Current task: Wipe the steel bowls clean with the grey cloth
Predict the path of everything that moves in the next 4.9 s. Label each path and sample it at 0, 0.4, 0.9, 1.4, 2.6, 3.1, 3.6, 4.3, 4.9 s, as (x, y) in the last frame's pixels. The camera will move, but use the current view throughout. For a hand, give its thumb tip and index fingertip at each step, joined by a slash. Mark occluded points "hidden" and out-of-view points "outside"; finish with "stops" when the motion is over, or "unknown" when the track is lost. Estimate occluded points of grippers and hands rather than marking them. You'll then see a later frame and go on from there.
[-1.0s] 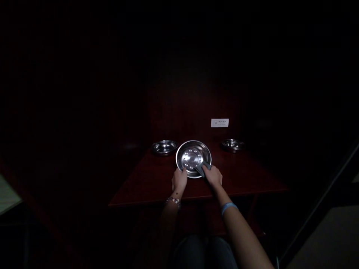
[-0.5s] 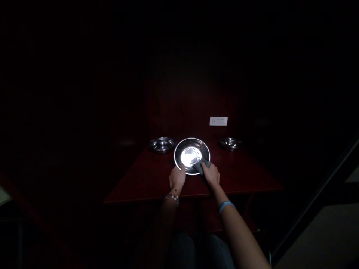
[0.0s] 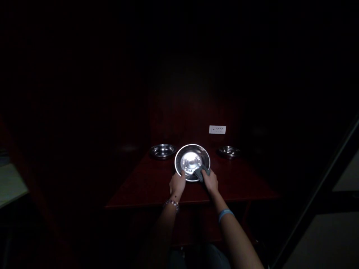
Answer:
round steel bowl: (192, 163) (193, 163) (193, 163) (194, 163) (196, 170) (195, 169) (196, 169) stops
grey cloth: (201, 173) (201, 173) (201, 174) (202, 173) (194, 174) (195, 169) (200, 166) (199, 162) (191, 164)
right hand: (203, 170)/(204, 170) (203, 170)/(203, 171) (203, 170)/(204, 171) (205, 170)/(205, 170) (193, 177)/(193, 170) (196, 173)/(198, 164) (201, 172)/(201, 166) (198, 172)/(199, 161) (192, 177)/(190, 163)

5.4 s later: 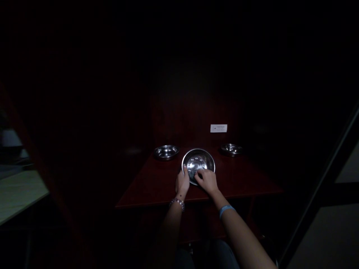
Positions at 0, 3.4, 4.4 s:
right hand: (196, 174)/(196, 176) (200, 171)/(199, 171) (201, 171)/(200, 163)

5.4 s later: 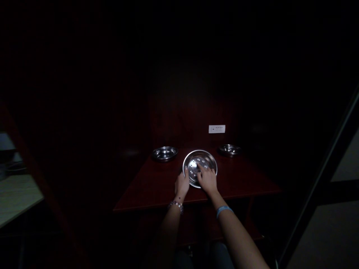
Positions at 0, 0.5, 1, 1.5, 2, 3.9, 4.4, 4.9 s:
grey cloth: (201, 170) (200, 170) (200, 169) (201, 169) (201, 170) (200, 170) (201, 170) (194, 174)

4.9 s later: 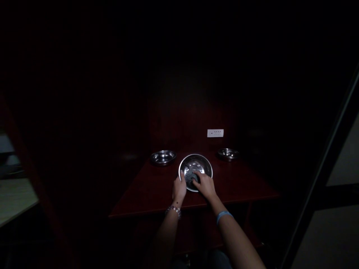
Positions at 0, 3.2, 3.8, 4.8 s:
grey cloth: (192, 179) (197, 166) (197, 166) (194, 167)
right hand: (194, 179)/(193, 172) (194, 176)/(197, 165) (194, 176)/(196, 165) (193, 180)/(194, 166)

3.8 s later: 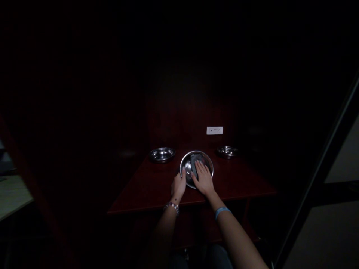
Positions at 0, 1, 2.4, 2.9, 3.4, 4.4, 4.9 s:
round steel bowl: (197, 170) (197, 170) (196, 169) (196, 170) (194, 169) (183, 164) (179, 162)
grey cloth: (196, 164) (193, 165) (188, 174) (187, 175) (186, 174) (185, 172) (189, 170)
left hand: (185, 169)/(187, 172) (185, 169)/(188, 173) (183, 169)/(186, 172) (182, 169)/(186, 173) (182, 169)/(186, 173) (171, 169)/(176, 170) (168, 170)/(170, 168)
right hand: (193, 174)/(195, 163) (192, 178)/(193, 163) (190, 180)/(186, 170) (190, 180)/(185, 173) (189, 182)/(185, 176) (191, 179)/(187, 176) (195, 174)/(193, 170)

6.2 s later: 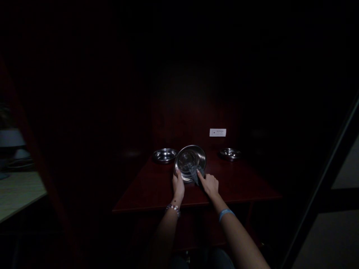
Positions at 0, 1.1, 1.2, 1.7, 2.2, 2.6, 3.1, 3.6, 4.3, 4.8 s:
round steel bowl: (190, 164) (197, 163) (202, 163) (198, 165) (199, 166) (200, 166) (199, 166) (196, 168) (197, 166) (194, 165)
grey cloth: (196, 174) (202, 174) (206, 172) (205, 173) (204, 174) (207, 173) (208, 173) (205, 175) (206, 174) (201, 174)
left hand: (177, 169)/(179, 166) (196, 175)/(193, 171) (196, 176)/(190, 170) unknown
right hand: (197, 172)/(202, 181) (202, 171)/(200, 172) (205, 169)/(203, 169) (204, 170)/(202, 170) (203, 171)/(202, 172) (206, 170)/(205, 172) (208, 170)/(208, 172) (205, 173)/(203, 174) (205, 172)/(205, 174) (201, 172)/(202, 175)

